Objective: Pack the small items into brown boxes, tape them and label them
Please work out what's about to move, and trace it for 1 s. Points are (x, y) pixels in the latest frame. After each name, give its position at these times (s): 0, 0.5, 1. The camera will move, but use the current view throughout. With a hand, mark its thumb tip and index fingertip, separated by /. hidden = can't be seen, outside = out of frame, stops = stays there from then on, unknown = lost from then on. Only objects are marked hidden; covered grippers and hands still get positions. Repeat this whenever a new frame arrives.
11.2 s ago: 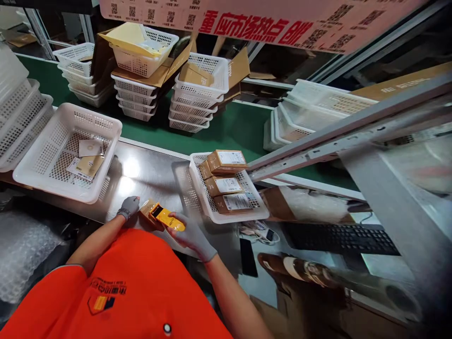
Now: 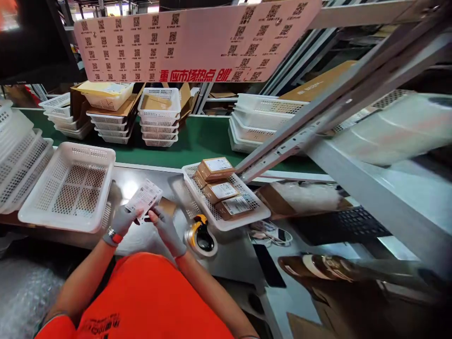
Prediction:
white shipping label: (145, 199) (158, 205) (159, 205)
left hand: (145, 208)/(143, 210) (163, 217)/(161, 220) (164, 216)/(162, 219)
right hand: (149, 212)/(146, 213) (165, 222)/(162, 227) (165, 224)/(161, 226)

